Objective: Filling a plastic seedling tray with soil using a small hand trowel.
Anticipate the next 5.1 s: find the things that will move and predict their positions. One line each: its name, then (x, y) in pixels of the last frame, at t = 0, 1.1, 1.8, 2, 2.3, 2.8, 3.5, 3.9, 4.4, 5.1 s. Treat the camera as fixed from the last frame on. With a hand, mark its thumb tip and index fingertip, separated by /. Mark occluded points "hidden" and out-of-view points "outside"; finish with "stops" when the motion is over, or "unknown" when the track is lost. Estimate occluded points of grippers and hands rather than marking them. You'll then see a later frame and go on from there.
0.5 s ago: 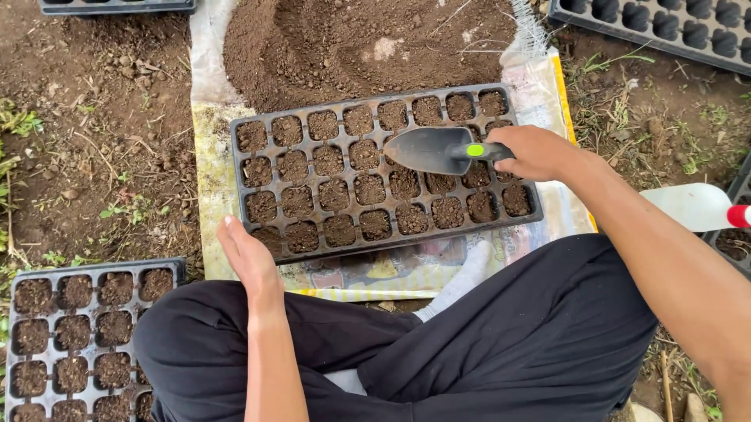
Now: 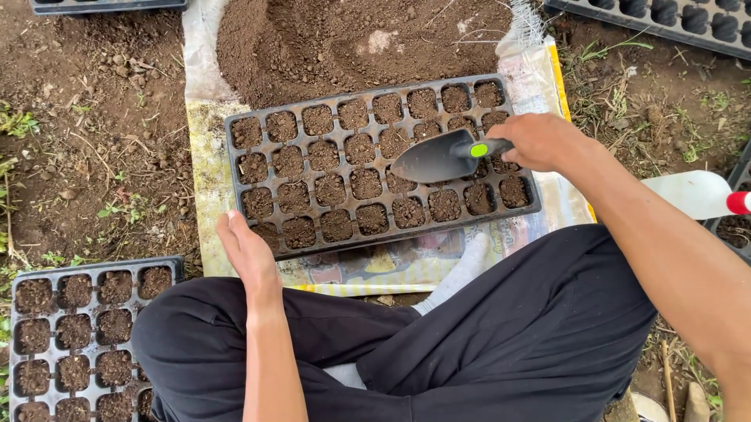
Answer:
black hand trowel with green accents: (449, 155) (397, 169) (394, 175) (388, 160) (401, 157) (400, 152) (422, 148) (435, 144) (428, 147) (409, 140)
left hand: (231, 210)/(225, 211) (237, 210)/(227, 214) (242, 208)/(229, 213) (241, 209)/(230, 213) (239, 208)/(231, 212) (242, 208)/(231, 211) (247, 209)/(234, 209) stops
right hand: (502, 154)/(495, 149) (445, 161)/(431, 152) (443, 158)/(421, 147) (435, 151)/(407, 140) (452, 138)/(415, 138) (443, 130)/(412, 135) (475, 123)/(443, 125) (494, 124)/(459, 123) (481, 124)/(455, 128) (470, 131)/(432, 126)

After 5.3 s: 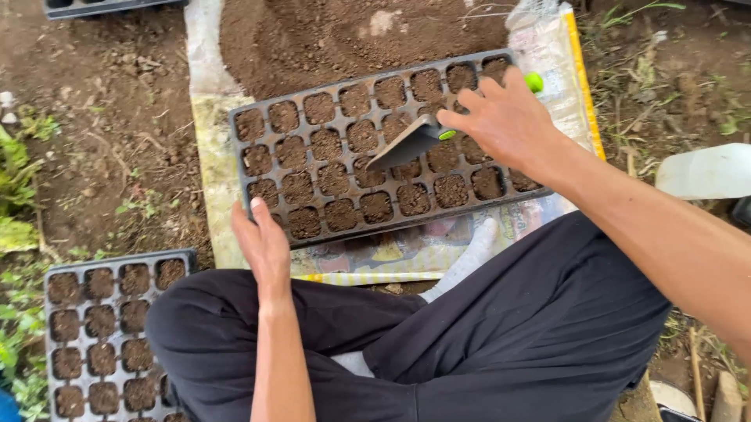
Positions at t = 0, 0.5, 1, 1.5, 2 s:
black hand trowel with green accents: (425, 134) (414, 108) (411, 148) (430, 137) (420, 150)
right hand: (480, 116)/(450, 116) (473, 118)/(466, 119) (473, 134)/(459, 136) (496, 126)/(478, 125) (482, 155)/(465, 141)

